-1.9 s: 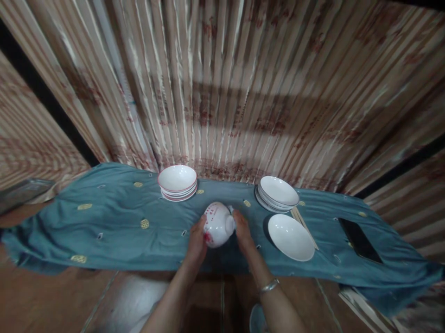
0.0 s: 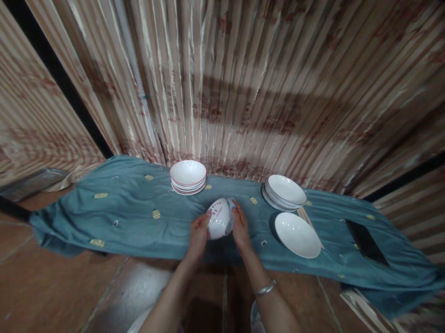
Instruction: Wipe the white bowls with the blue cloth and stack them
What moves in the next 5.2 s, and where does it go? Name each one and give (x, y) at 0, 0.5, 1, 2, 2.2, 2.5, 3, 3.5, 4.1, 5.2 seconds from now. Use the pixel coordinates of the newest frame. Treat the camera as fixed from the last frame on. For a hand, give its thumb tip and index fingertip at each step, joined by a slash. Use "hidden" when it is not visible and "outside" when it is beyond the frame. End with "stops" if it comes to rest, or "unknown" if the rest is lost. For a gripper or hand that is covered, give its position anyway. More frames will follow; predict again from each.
white bowl with pink flower pattern: (219, 218) (211, 213) (219, 207) (225, 211) (228, 211) (232, 212) (267, 210) (301, 227) (300, 231) (299, 234)
blue cloth: (232, 205) (221, 233) (222, 234) (238, 234) (242, 235) (244, 235) (291, 228) (337, 238) (332, 240) (216, 204)
left hand: (212, 211)/(215, 217) (202, 205)/(208, 207) (220, 213)/(220, 218) (231, 231)/(237, 226) (236, 232)/(241, 223) (219, 212)/(208, 199) (248, 217)/(245, 208) (282, 241)/(280, 227) (287, 246)/(276, 225) (198, 204)/(185, 192)
right hand: (234, 208)/(229, 201) (224, 220)/(217, 218) (223, 223)/(218, 226) (236, 221)/(235, 216) (241, 221)/(238, 222) (246, 220)/(245, 226) (289, 218)/(283, 218) (327, 230)/(323, 229) (323, 234)/(320, 235) (215, 200)/(214, 201)

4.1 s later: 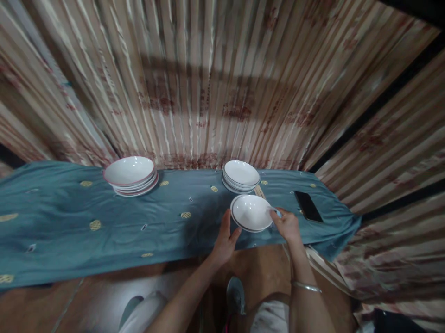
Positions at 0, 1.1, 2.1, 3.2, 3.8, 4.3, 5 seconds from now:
white bowl with red rim: (129, 171) (129, 171) (128, 173) (175, 220) (182, 216) (178, 224) (186, 218)
blue cloth: (278, 214) (163, 202) (153, 188) (182, 215) (170, 227) (179, 212) (178, 233)
left hand: (239, 228)/(231, 210) (141, 206)/(126, 196) (121, 200)/(119, 195) (163, 229)/(163, 215) (165, 225)/(166, 211) (169, 229)/(169, 212) (170, 226)/(172, 212)
right hand: (270, 210)/(270, 211) (159, 198)/(161, 199) (148, 175)/(153, 183) (181, 219)/(185, 205) (175, 229)/(170, 231) (186, 209)/(180, 205) (182, 233)/(174, 231)

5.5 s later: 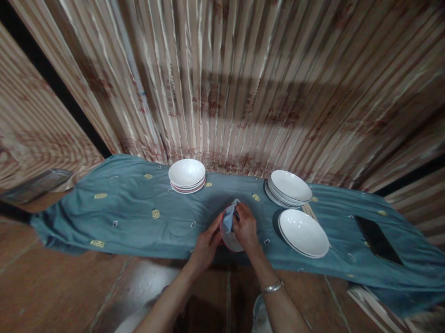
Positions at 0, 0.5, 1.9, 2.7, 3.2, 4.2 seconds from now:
white bowl with red rim: (232, 230) (230, 222) (237, 222) (236, 229) (236, 229) (227, 242)
blue cloth: (230, 216) (231, 221) (226, 232) (238, 210) (249, 228) (227, 215)
right hand: (234, 213)/(229, 209) (238, 223)/(235, 225) (229, 235)/(224, 236) (244, 207)/(238, 203) (253, 222)/(253, 224) (235, 214)/(228, 213)

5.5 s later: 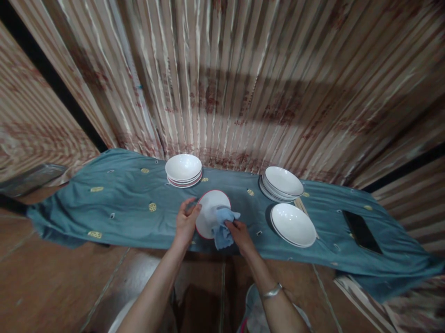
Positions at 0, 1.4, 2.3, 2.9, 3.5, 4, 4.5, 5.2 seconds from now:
white bowl with red rim: (213, 214) (216, 213) (216, 207) (224, 214) (222, 215) (223, 215) (221, 220) (224, 216)
blue cloth: (225, 228) (230, 214) (217, 220) (216, 205) (221, 220) (213, 216) (222, 203) (225, 223)
left hand: (202, 204)/(195, 201) (212, 217)/(208, 212) (211, 214)/(204, 204) (215, 216)/(211, 206) stops
right hand: (226, 221)/(227, 231) (233, 212)/(233, 216) (219, 228)/(218, 214) (216, 219)/(214, 203) (228, 228)/(218, 227) (217, 222)/(209, 214) (226, 217)/(222, 200) (232, 228)/(223, 227)

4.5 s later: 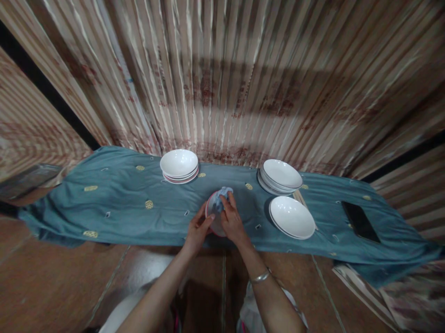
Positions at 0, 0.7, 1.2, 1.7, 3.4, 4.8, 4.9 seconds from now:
white bowl with red rim: (218, 216) (221, 211) (222, 210) (220, 210) (211, 210) (207, 214) (209, 214)
blue cloth: (220, 198) (223, 218) (215, 226) (221, 205) (243, 209) (208, 194) (212, 191)
left hand: (216, 214)/(210, 202) (215, 213)/(210, 202) (214, 214)/(210, 203) (216, 214)/(210, 203) (212, 227)/(210, 212) (204, 210)/(205, 212) (204, 210)/(205, 212)
right hand: (223, 212)/(219, 196) (231, 223)/(221, 222) (219, 222)/(206, 214) (223, 216)/(218, 203) (248, 202)/(244, 198) (213, 204)/(209, 189) (218, 200)/(214, 187)

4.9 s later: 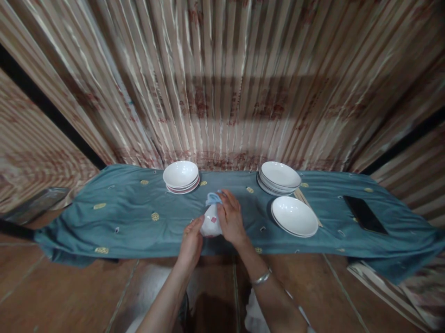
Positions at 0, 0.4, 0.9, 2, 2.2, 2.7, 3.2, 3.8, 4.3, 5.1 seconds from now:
white bowl with red rim: (213, 220) (211, 215) (208, 219) (208, 217) (213, 216) (216, 215) (209, 216) (202, 214) (201, 211) (209, 215)
blue cloth: (213, 198) (226, 195) (215, 200) (227, 201) (229, 197) (226, 191) (223, 196) (223, 210) (199, 227) (203, 215)
left hand: (207, 216)/(209, 219) (197, 215)/(201, 216) (198, 216)/(202, 217) (193, 215)/(196, 217) (198, 215)/(204, 215) (204, 215)/(204, 210) (197, 214)/(200, 214) (189, 210)/(195, 206) (189, 212)/(196, 208) (205, 219)/(203, 219)
right hand: (220, 206)/(215, 193) (228, 199)/(222, 200) (221, 210)/(216, 194) (226, 203)/(220, 199) (229, 201)/(224, 198) (230, 197)/(224, 191) (225, 199)/(220, 195) (215, 219)/(220, 209) (207, 241)/(203, 223) (213, 214)/(209, 198)

